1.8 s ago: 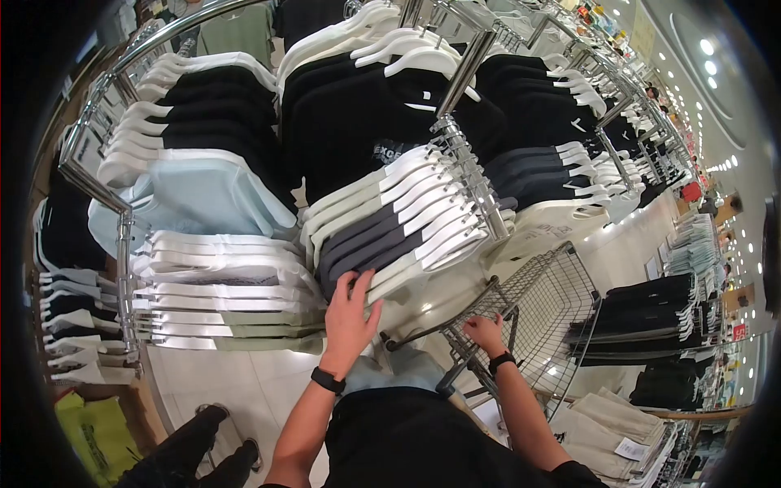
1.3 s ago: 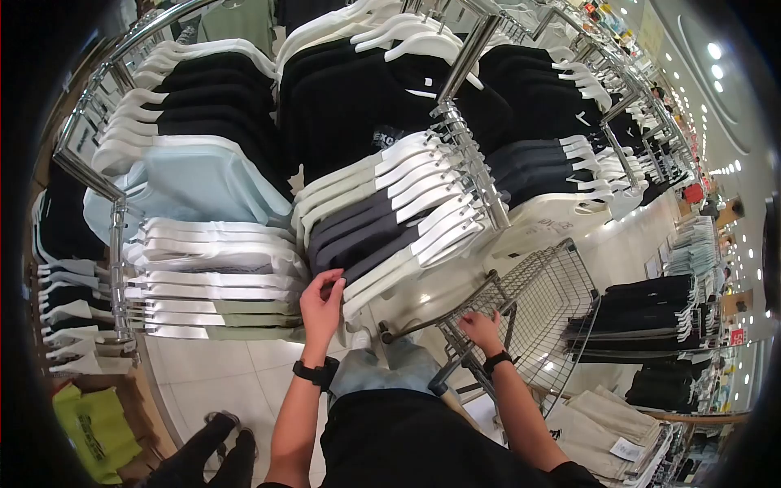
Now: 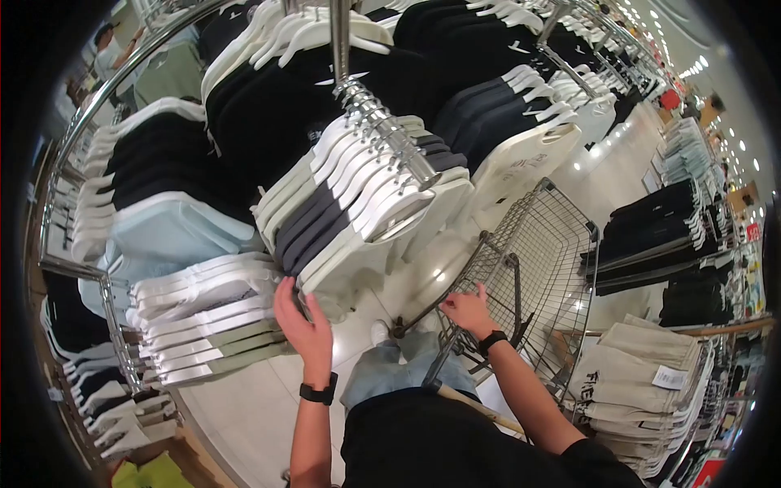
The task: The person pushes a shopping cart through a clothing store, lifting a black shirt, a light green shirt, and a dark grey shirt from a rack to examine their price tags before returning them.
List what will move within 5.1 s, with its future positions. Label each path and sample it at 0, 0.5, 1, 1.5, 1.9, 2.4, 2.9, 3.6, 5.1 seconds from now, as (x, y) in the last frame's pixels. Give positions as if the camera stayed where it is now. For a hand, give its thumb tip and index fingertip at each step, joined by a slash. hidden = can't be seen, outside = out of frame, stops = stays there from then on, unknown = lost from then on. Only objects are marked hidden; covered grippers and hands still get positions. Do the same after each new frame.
wire shopping cart: (527, 283) (541, 299) (550, 321) (564, 327) (564, 319) (557, 300) (548, 268) (554, 234) (538, 234)
left hand: (309, 294)/(293, 281) (419, 353)/(405, 322) (475, 380)/(468, 356) (471, 368)/(471, 352) (471, 355)/(472, 342) (472, 323)/(472, 317) (476, 288)/(473, 276) (468, 265)/(463, 262) (464, 263)/(461, 260)
right hand: (443, 305)/(450, 307) (464, 309)/(465, 307) (516, 374)/(519, 369) (514, 371)/(515, 368) (514, 363)/(516, 361) (515, 339)/(517, 336) (515, 308)/(513, 311) (537, 255)/(537, 252) (524, 284)/(528, 287)

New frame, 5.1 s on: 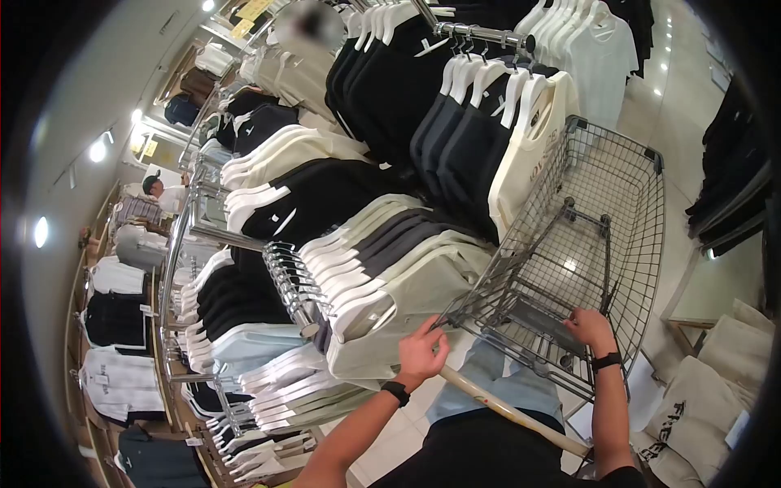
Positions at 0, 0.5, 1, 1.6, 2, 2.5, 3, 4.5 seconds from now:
wire shopping cart: (564, 262) (578, 263) (593, 261) (608, 248) (609, 242) (609, 247) (609, 232) (622, 207)
left hand: (446, 339)/(446, 334) (450, 341)/(451, 339) (468, 335)/(469, 337) (495, 315)/(491, 298) (495, 305)/(493, 287) (500, 287)/(500, 273) (509, 264)/(505, 258) (470, 141)/(456, 129)
right hand: (567, 322)/(577, 320) (565, 329)/(576, 329) (579, 326)/(590, 325) (597, 312)/(607, 308) (585, 302)/(592, 294) (545, 315)/(570, 305) (555, 300)/(577, 287) (577, 272)/(594, 265)

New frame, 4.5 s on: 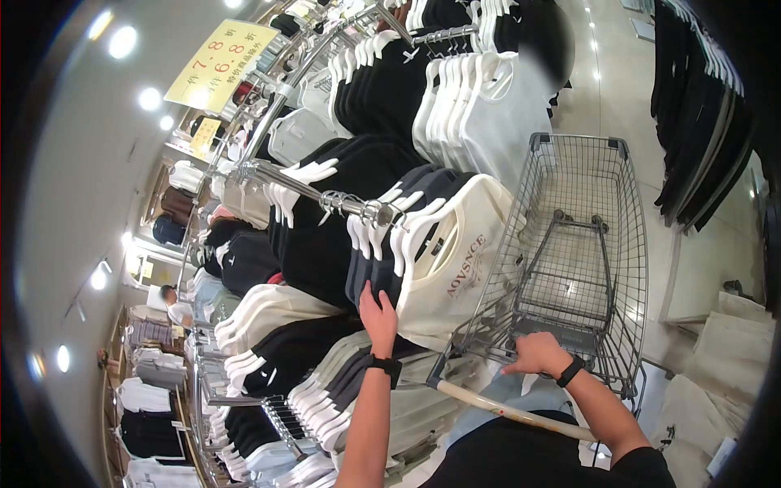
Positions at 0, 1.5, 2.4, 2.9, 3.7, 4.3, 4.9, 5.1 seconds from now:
wire shopping cart: (564, 271) (573, 272) (560, 292) (559, 306) stops
dark grey shirt on white hanger: (381, 271) (399, 304) (413, 399) (401, 441) outside outside outside outside
left hand: (382, 292)/(369, 283) (412, 328)/(415, 319) (406, 445)/(400, 431) (409, 477)/(406, 469) outside outside stops
right hand: (505, 373)/(529, 356) (514, 372)/(537, 354) (516, 365)/(537, 346) (468, 473)/(472, 459) outside outside outside outside

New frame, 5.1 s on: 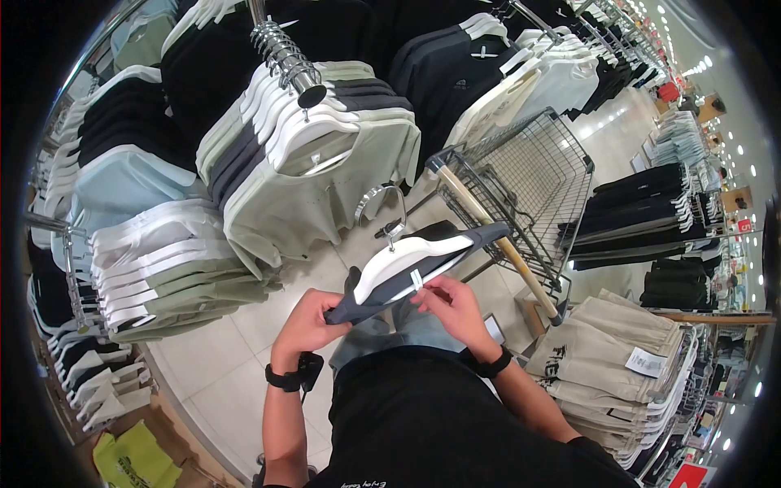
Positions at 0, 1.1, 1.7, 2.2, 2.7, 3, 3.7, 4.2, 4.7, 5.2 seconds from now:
wire shopping cart: (517, 193) (517, 193) (517, 193) (517, 193) (517, 193) (517, 193) (517, 193) (523, 197) (541, 193) (557, 197)
dark grey shirt on white hanger: (405, 276) (416, 283) (416, 285) (413, 285) (415, 286) (417, 287) (355, 267) (354, 249) (382, 240) (442, 195)
left hand: (348, 328)/(346, 319) (357, 332)/(359, 321) (356, 333)/(362, 320) (357, 332)/(359, 322) (359, 333)/(363, 322) (357, 337)/(362, 325) (301, 333)/(295, 332) (316, 308)/(315, 303) (341, 292)/(341, 283) (385, 239)/(385, 227)
right hand: (423, 293)/(422, 291) (435, 287)/(423, 291) (427, 298)/(412, 299) (424, 300)/(411, 298) (424, 302)/(413, 300) (425, 302)/(414, 303) (465, 275)/(472, 264) (509, 256)/(525, 263) (539, 244)/(552, 252) (551, 248)/(565, 260)

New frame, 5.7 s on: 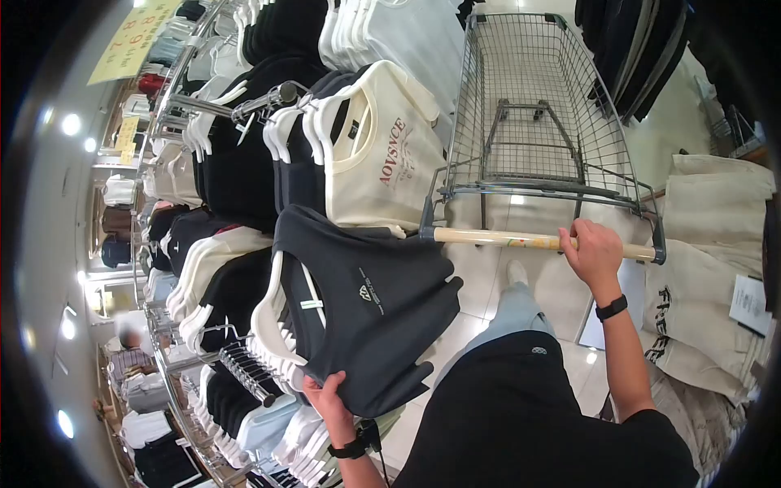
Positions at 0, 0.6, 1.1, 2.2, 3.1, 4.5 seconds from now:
dark grey shirt on white hanger: (360, 305) (364, 319) (366, 387) (287, 329) (359, 300) (383, 295)
left hand: (341, 377)/(328, 363) (350, 407)/(334, 392) (328, 482)/(317, 469) (280, 432)/(260, 414) (334, 392)/(320, 385) (370, 383)/(356, 369)
right hand: (562, 231)/(580, 239) (464, 276)/(470, 272) (402, 300)/(398, 276) (470, 305)/(474, 308) (402, 300)/(414, 301) (433, 298)/(446, 297)

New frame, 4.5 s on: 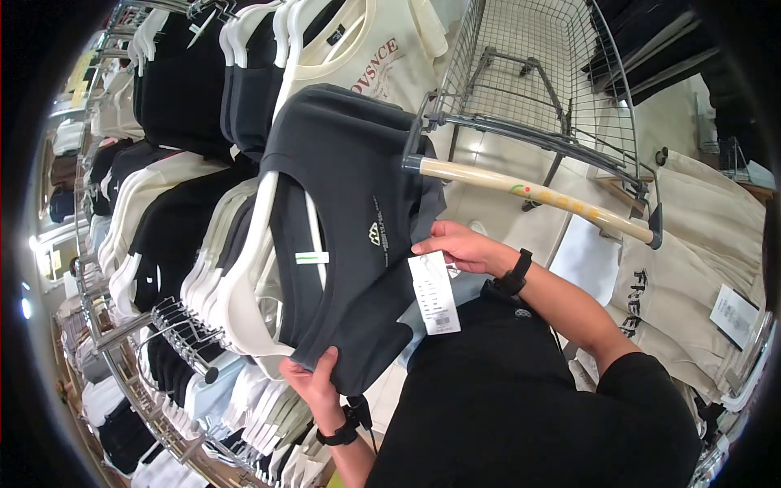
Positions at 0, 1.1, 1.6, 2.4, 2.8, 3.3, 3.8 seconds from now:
dark grey shirt on white hanger: (351, 238) (368, 236) (366, 241) (368, 242) (367, 243) stops
left hand: (335, 352)/(316, 335) (360, 354)/(342, 338) (360, 354)/(351, 344) (363, 356)/(346, 341) (365, 355)/(351, 338) stops
right hand: (414, 246)/(429, 246) (447, 243)/(448, 249) (445, 242)/(442, 253) (447, 242)/(440, 256) (447, 242)/(440, 252) (446, 241)/(431, 256) (446, 240)/(424, 258)

